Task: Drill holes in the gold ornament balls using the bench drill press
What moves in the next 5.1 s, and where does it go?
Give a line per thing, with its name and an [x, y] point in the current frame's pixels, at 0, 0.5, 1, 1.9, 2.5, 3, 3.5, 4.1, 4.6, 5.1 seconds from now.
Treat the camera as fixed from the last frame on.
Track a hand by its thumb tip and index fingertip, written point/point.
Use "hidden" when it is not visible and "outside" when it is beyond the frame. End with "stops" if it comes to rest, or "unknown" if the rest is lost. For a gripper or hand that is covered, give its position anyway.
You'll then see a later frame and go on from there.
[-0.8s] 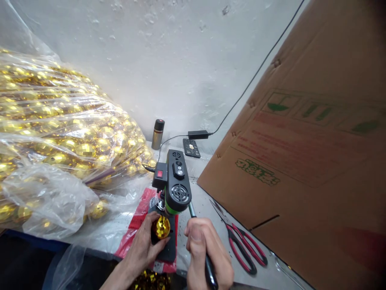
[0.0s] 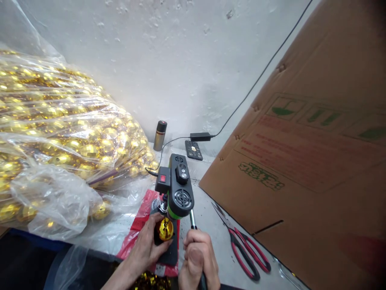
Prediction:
gold faceted ornament ball: hidden hidden hidden hidden hidden hidden [142, 209] [160, 226] [165, 229] [165, 230]
left hand: [166, 239]/[164, 219] [166, 239]/[164, 219] [167, 240]/[164, 219] [166, 240]/[165, 218] [135, 218]/[141, 207] unknown
right hand: [196, 245]/[181, 260] [194, 248]/[182, 261] [194, 249]/[183, 261] [185, 251]/[175, 260] unknown

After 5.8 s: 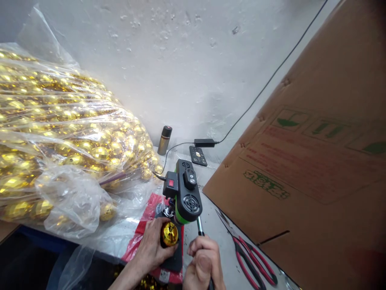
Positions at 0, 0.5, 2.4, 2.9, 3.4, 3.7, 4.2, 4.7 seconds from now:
gold faceted ornament ball: hidden hidden [151, 211] [166, 232] [169, 234] stops
drill press lever with black grip: [204, 254] [204, 256] hidden [216, 252] [209, 255] [206, 256] stops
left hand: [170, 244]/[169, 223] [170, 244]/[169, 223] [153, 207]/[149, 202] [167, 242]/[164, 220] [170, 244]/[166, 222] stops

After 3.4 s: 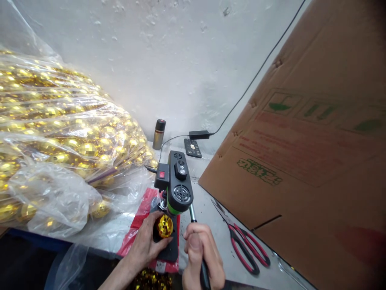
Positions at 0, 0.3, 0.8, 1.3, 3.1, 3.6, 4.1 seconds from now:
left hand: [166, 236]/[162, 215] [166, 236]/[163, 215] [166, 237]/[163, 215] [166, 237]/[164, 215] [133, 215]/[136, 202] unknown
right hand: [194, 233]/[181, 252] [194, 239]/[180, 251] [193, 241]/[181, 254] [191, 242]/[181, 254] unknown

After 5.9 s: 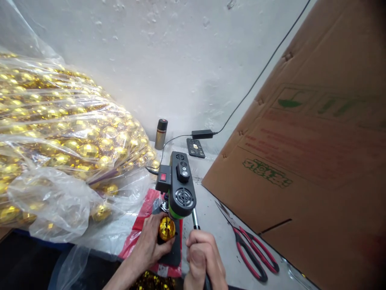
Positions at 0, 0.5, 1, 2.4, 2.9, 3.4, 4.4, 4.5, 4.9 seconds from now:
gold faceted ornament ball: [167, 229] [168, 229] [169, 229] [169, 240] [151, 256] hidden hidden hidden hidden
left hand: [170, 239]/[168, 218] [169, 239]/[169, 218] [169, 239]/[168, 217] [166, 258]/[162, 226] unknown

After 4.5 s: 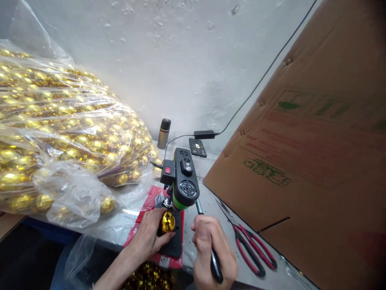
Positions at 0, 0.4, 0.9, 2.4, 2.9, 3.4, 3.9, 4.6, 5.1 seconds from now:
gold faceted ornament ball: hidden hidden hidden hidden hidden hidden [122, 186] [153, 208] [165, 217]
drill press lever with black grip: [207, 238] [205, 238] [201, 236] [200, 239] [194, 242] [208, 229] [202, 232] [209, 233] [207, 237]
left hand: [168, 233]/[168, 213] [170, 234]/[170, 214] [170, 234]/[171, 215] [169, 233]/[170, 215] [171, 234]/[170, 215] [170, 239]/[171, 216] [126, 185]/[126, 186] [155, 205]/[151, 198] [167, 223]/[162, 208]
right hand: [199, 226]/[192, 240] [198, 227]/[189, 244] [200, 232]/[186, 248] [198, 238]/[187, 251] [192, 240]/[179, 250] [205, 217]/[191, 234] [196, 225]/[187, 244] [202, 220]/[193, 238] [201, 223]/[192, 240]

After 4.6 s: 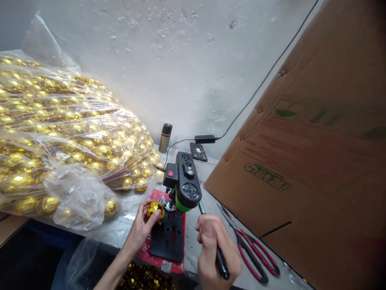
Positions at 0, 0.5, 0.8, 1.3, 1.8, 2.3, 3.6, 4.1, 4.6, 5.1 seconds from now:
gold faceted ornament ball: [155, 212] [167, 221] [168, 226] [171, 229] [171, 229] [171, 229] [172, 228] [168, 252] hidden hidden
gold faceted ornament ball: [141, 185] [141, 185] [141, 185] [141, 185] [141, 185] [141, 185] [141, 185] [141, 185] [144, 186] [158, 214]
drill press lever with black grip: [212, 236] [210, 239] [210, 240] [206, 239] [204, 240] [204, 242] hidden hidden [207, 235] [217, 233]
left hand: [158, 208]/[153, 201] [169, 227]/[164, 212] [170, 233]/[168, 213] [172, 240]/[171, 216] [172, 240]/[171, 217] [172, 240]/[171, 216] [173, 241]/[173, 217] [150, 224]/[154, 210] [150, 189]/[147, 181] [162, 213]/[158, 205]
right hand: [205, 223]/[197, 240] [204, 226]/[196, 243] [203, 229]/[196, 247] [202, 230]/[192, 251] [204, 238]/[189, 252] [202, 238]/[188, 251] unknown

